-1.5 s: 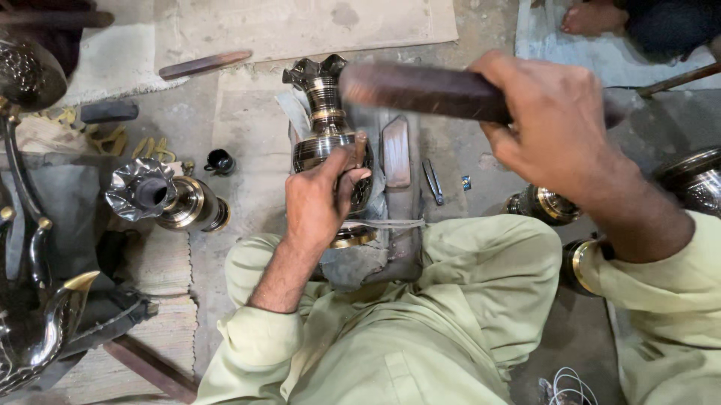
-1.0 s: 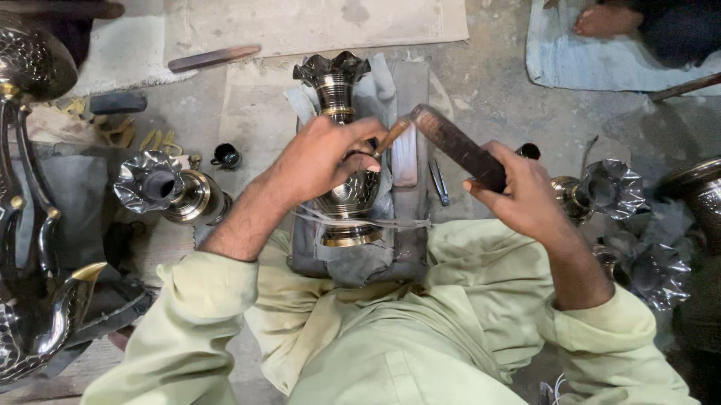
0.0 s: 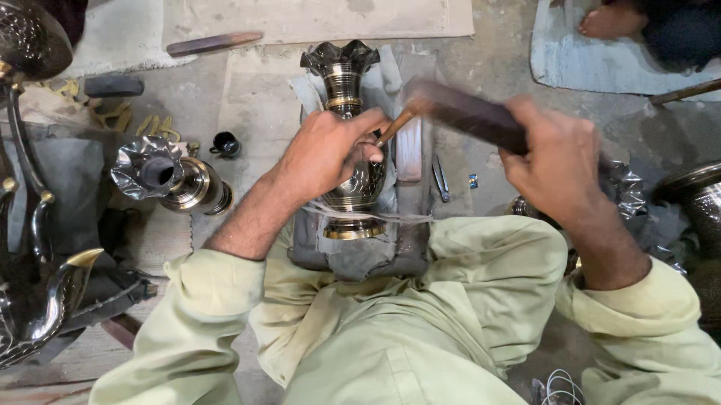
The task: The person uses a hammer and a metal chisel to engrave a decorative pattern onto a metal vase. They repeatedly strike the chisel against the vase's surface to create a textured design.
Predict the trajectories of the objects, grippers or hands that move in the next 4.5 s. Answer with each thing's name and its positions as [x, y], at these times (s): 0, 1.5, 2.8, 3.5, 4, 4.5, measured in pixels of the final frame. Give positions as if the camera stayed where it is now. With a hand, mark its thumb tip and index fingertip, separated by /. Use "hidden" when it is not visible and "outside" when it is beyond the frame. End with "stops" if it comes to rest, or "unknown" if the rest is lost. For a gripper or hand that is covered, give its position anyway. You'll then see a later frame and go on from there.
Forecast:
dark wooden mallet stick: [501, 127] [405, 76] [440, 213] [477, 129] [495, 105] [500, 98]
small brown-handled chisel: [393, 128] [324, 163] [299, 162] [321, 164] [333, 164] [334, 161]
left hand: [371, 154]/[378, 128] [347, 167]/[326, 173] [332, 183]/[313, 162] [343, 170]/[321, 159] [350, 171]/[331, 157] [345, 173]/[330, 151]
right hand: [499, 134]/[515, 108] [443, 89]/[415, 58] [421, 238]/[425, 224] [455, 137]/[464, 103] [470, 115]/[443, 86] [489, 118]/[459, 88]

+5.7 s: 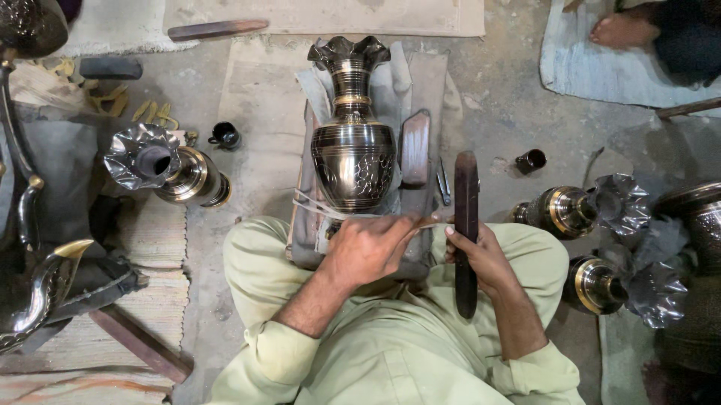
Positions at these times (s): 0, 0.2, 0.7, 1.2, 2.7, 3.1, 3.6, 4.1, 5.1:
dark wooden mallet stick: [466, 234] [458, 248] [452, 254] [454, 265] [485, 208] [532, 95] [541, 104] [526, 125] [543, 92]
small brown-handled chisel: [424, 222] [437, 215] [438, 205] [428, 208] [358, 98] [371, 108] [399, 114] [408, 120] [382, 112]
left hand: [410, 235]/[416, 213] [408, 237]/[425, 208] [408, 240]/[423, 202] [423, 231]/[424, 205] [368, 135]/[358, 108] [375, 138]/[363, 111] [390, 145]/[393, 113] [390, 148]/[395, 124] [364, 139]/[372, 102]
right hand: [448, 231]/[448, 226] [443, 244]/[445, 239] [432, 244]/[436, 243] [434, 248]/[438, 242] [472, 214]/[465, 199] [501, 115]/[523, 81] [536, 127]/[548, 94] [532, 150]/[538, 115] [537, 109]/[547, 70]

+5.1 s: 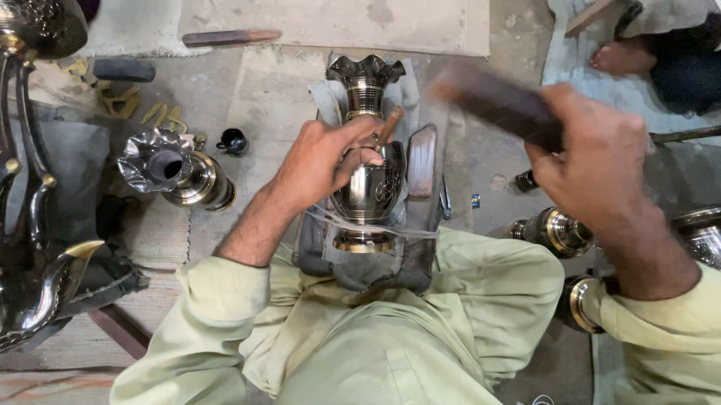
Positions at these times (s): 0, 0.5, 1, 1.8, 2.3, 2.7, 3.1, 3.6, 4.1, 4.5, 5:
dark wooden mallet stick: [535, 118] [494, 79] [420, 59] [451, 66] [471, 70] [515, 64] [520, 80] [499, 74] [547, 87] [534, 125] [525, 165]
small brown-handled chisel: [386, 129] [367, 130] [332, 134] [326, 140] [350, 131] [353, 129] [356, 137] [354, 134] [392, 126] [419, 120] [434, 143]
left hand: [369, 154]/[378, 120] [370, 153]/[361, 125] [357, 154]/[337, 147] [354, 156]/[330, 159] [366, 154]/[354, 133] [372, 152]/[350, 140] [374, 157]/[352, 150] [374, 153]/[350, 149] [388, 152]/[382, 131] [398, 150]/[410, 118] [408, 168]/[420, 144]
right hand: [529, 133]/[538, 100] [492, 103]/[487, 57] [451, 84]/[423, 52] unknown

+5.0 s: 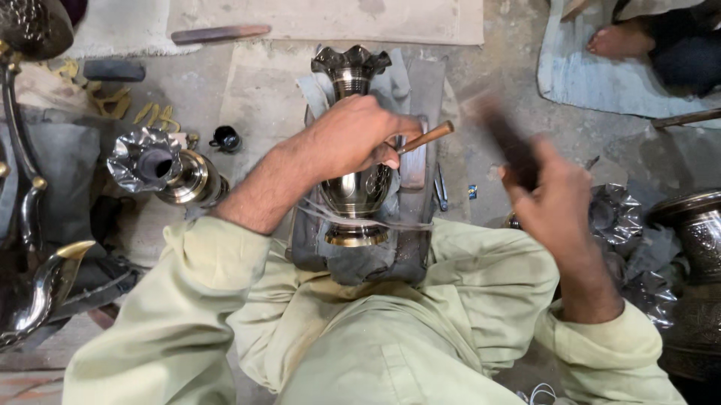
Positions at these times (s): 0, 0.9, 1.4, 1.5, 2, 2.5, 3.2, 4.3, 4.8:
dark wooden mallet stick: [518, 155] [511, 152] [509, 143] [525, 139] [516, 171] [518, 143] [469, 74] [446, 125] [442, 218]
small brown-handled chisel: [424, 138] [371, 126] [405, 133] [403, 139] [416, 156] [361, 124] [330, 143] [273, 163] [330, 181]
left hand: [399, 165]/[409, 141] [375, 157]/[365, 126] [389, 160]/[396, 132] [388, 163]/[398, 135] [387, 174]/[402, 156] [364, 156]/[357, 122] [349, 159]/[328, 149] [312, 177]/[292, 157] [347, 193]/[327, 175]
right hand: [505, 168]/[523, 154] [483, 165]/[505, 146] [512, 167]/[526, 142] [508, 166]/[527, 147] [509, 181]/[531, 169] [497, 157]/[519, 139] [448, 89]/[424, 64] [457, 147]/[449, 117] [429, 243]/[428, 223]

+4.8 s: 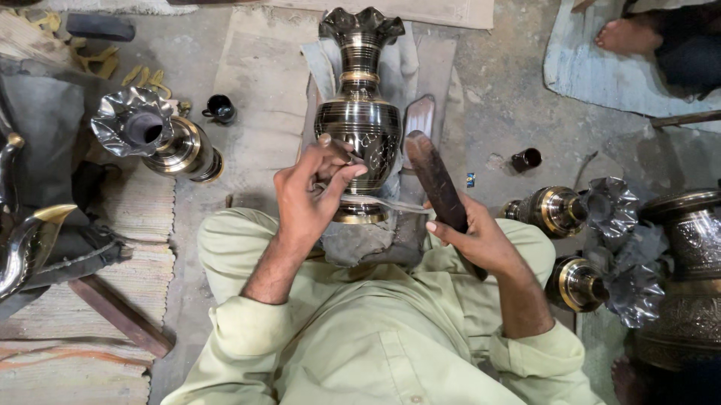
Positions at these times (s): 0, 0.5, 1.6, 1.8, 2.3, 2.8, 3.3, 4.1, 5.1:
dark wooden mallet stick: [445, 202] [500, 136] [465, 93] [478, 98] [495, 107] [506, 126] [509, 153] [509, 112] [460, 198]
small brown-handled chisel: [339, 152] [343, 153] [328, 141] [331, 153] [354, 154] [377, 134] [388, 148] [344, 157] [308, 121]
left hand: [355, 167]/[336, 145] [351, 166]/[342, 147] [349, 153]/[332, 145] [353, 156]/[339, 145] [344, 164]/[349, 148] [363, 155]/[364, 130] [355, 158]/[377, 144] [342, 161]/[346, 151] [332, 158]/[325, 129]
right hand: [430, 227]/[430, 206] [478, 144]/[483, 111] [491, 98]/[469, 68] [468, 105]/[439, 80] [497, 107]/[465, 82] [508, 152]/[511, 115] [516, 158]/[514, 128] [492, 126]/[463, 89] [443, 227]/[446, 205]

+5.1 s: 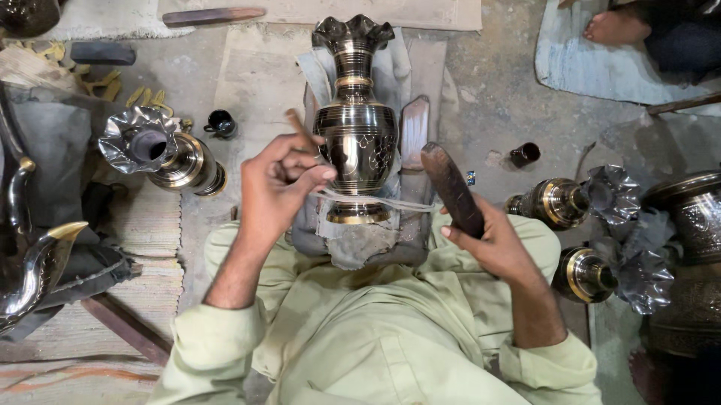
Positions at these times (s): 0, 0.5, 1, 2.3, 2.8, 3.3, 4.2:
dark wooden mallet stick: [460, 202] [485, 186] [503, 169] [497, 133] [535, 135] [518, 135] [530, 159]
small brown-handled chisel: [304, 134] [400, 147] [403, 154] [335, 181] [359, 157] [368, 155] [402, 162]
left hand: [329, 169]/[321, 141] [386, 169]/[391, 144] [379, 169]/[388, 151] [358, 166]/[345, 159] [368, 164]/[360, 156] [365, 166]/[368, 145] [366, 171]/[395, 153]
right hand: [444, 232]/[446, 210] [469, 198]/[486, 180] [508, 180]/[512, 145] [482, 130]/[469, 103] [511, 149]/[497, 112] [516, 150]/[510, 112] [512, 179]/[520, 154]

